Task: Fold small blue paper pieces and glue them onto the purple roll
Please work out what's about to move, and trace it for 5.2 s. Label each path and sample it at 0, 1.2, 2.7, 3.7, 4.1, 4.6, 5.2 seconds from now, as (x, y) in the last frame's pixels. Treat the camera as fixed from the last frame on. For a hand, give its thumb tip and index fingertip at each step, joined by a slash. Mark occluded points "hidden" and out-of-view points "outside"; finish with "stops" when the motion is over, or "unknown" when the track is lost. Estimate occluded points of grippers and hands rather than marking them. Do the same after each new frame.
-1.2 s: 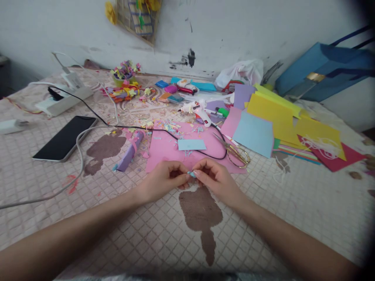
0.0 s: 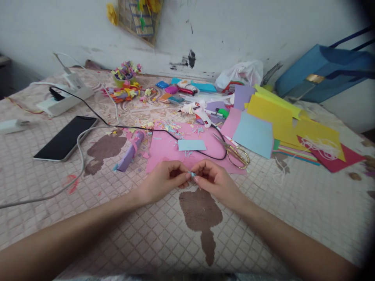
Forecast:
right hand: (194, 177)/(193, 173) (194, 176)/(193, 173) (195, 175)/(195, 173) (199, 178)/(193, 183) (200, 174)/(195, 178) (197, 175)/(195, 176) (199, 176)/(194, 175)

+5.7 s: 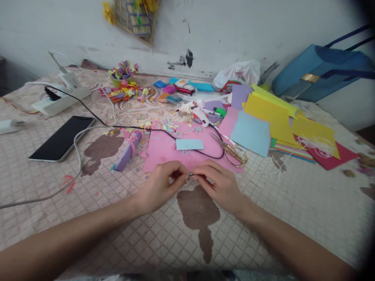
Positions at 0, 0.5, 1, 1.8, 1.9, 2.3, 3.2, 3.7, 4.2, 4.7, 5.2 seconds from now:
small folded blue paper piece: (191, 174) (191, 175) (192, 177) (190, 178) (190, 178) (190, 178) (189, 175) (180, 162) (180, 160) (180, 161) (181, 153)
gold-handled scissors: (232, 150) (232, 150) (232, 150) (232, 150) (232, 150) (232, 150) (232, 150) (230, 145) (241, 140) (245, 126) (245, 126)
left hand: (186, 176)/(188, 180) (185, 180)/(189, 184) (190, 177)/(189, 181) (190, 176)/(187, 181) (189, 176)/(186, 182) (191, 176)/(187, 182) (190, 173)/(184, 179) (181, 162)/(176, 169) (180, 160)/(175, 167) (179, 162)/(176, 169) (180, 155)/(177, 162)
right hand: (196, 177)/(191, 177) (199, 177)/(190, 183) (194, 174)/(194, 180) (192, 176)/(194, 182) (193, 177)/(195, 183) (192, 176)/(193, 184) (192, 172)/(193, 181) (226, 138)/(227, 139) (242, 147)/(243, 141) (193, 109)/(191, 117) (207, 115)/(210, 112)

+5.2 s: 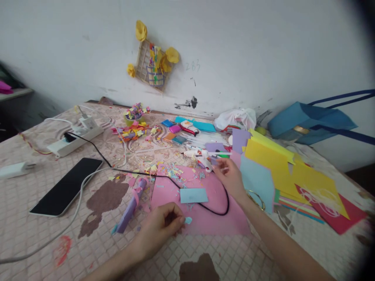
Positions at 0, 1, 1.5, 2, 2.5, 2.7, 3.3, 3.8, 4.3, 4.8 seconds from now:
white hot glue gun: (201, 156) (203, 156) (203, 157) (204, 157) (205, 157) (208, 159) (203, 158) (206, 156) stops
left hand: (186, 219)/(182, 225) (194, 170)/(192, 173) (201, 162)/(196, 168) (175, 155)/(172, 160) (191, 156)/(191, 153) (204, 159)/(205, 159) (192, 158)/(192, 159) (177, 178)/(180, 182) (181, 223)/(183, 222) (178, 224)/(180, 224)
right hand: (212, 167)/(215, 162) (207, 169)/(208, 167) (207, 171)/(207, 169) (208, 170)/(208, 165) (206, 171)/(208, 172) (206, 171)/(206, 168) (206, 172)/(206, 169) (209, 170)/(209, 167) (210, 172)/(209, 166) (210, 173)/(210, 167)

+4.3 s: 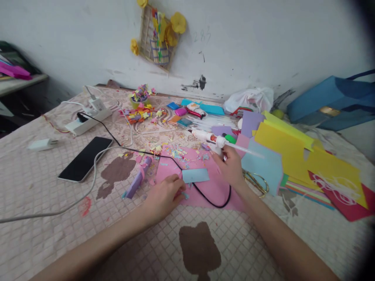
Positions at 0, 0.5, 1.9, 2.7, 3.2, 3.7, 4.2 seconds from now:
small folded blue paper piece: (186, 196) (183, 195) (124, 187) (118, 196) stops
white hot glue gun: (210, 139) (211, 140) (178, 177) (155, 191) (154, 196) stops
left hand: (181, 196)/(184, 195) (179, 196)/(181, 196) (125, 187)/(125, 190) (118, 194)/(118, 199) stops
right hand: (213, 152)/(213, 147) (212, 153)/(213, 148) (179, 186)/(184, 188) (161, 196)/(164, 198) stops

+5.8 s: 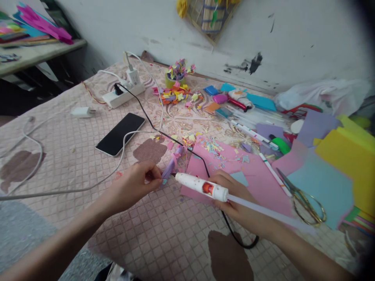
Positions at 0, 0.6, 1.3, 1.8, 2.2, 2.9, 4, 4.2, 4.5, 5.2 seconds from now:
white hot glue gun: (203, 187) (206, 185) (212, 181) (244, 161) (259, 148) (255, 142) (258, 143) stops
light blue paper rectangle: (238, 180) (238, 180) (238, 180) (238, 180) (238, 180) (238, 180) (234, 183) (240, 183) (251, 186) (258, 206)
left hand: (161, 180)/(160, 182) (160, 179)/(160, 171) (155, 171)/(155, 168) (144, 166)/(143, 157) (143, 165)/(139, 155) (136, 174)/(134, 164) (245, 234)/(241, 232) (241, 229)/(241, 229) (237, 223)/(243, 223) (227, 207)/(242, 203)
right hand: (208, 195)/(206, 194) (212, 192)/(209, 191) (216, 189)/(215, 190) (236, 174)/(237, 176) (253, 160)/(252, 160) (258, 158)/(261, 149) (246, 188)/(234, 176) (253, 186)/(241, 178) (264, 191)/(253, 180) (264, 198)/(255, 184)

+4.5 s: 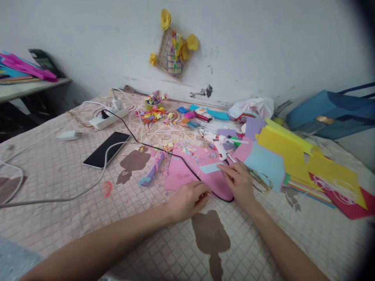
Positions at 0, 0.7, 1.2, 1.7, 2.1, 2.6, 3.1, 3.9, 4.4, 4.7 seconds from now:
light blue paper rectangle: (212, 167) (215, 176) (213, 170) (210, 173) (210, 175) (207, 175) (212, 176) (212, 179) (218, 179) (218, 179)
left hand: (208, 197)/(212, 196) (200, 188)/(209, 181) (198, 185)/(208, 177) (205, 185)/(204, 185) (208, 186)/(202, 187) (206, 183)/(199, 184) (207, 185)/(200, 184) (209, 188)/(203, 189) (200, 188)/(204, 189) (200, 188)/(203, 184)
right hand: (224, 171)/(216, 165) (224, 175)/(215, 166) (217, 185)/(213, 179) (211, 187)/(212, 186) (210, 186)/(211, 188) (210, 186)/(214, 171) (209, 187)/(208, 186) (215, 183)/(215, 187) (219, 182)/(218, 183) (219, 182)/(218, 182)

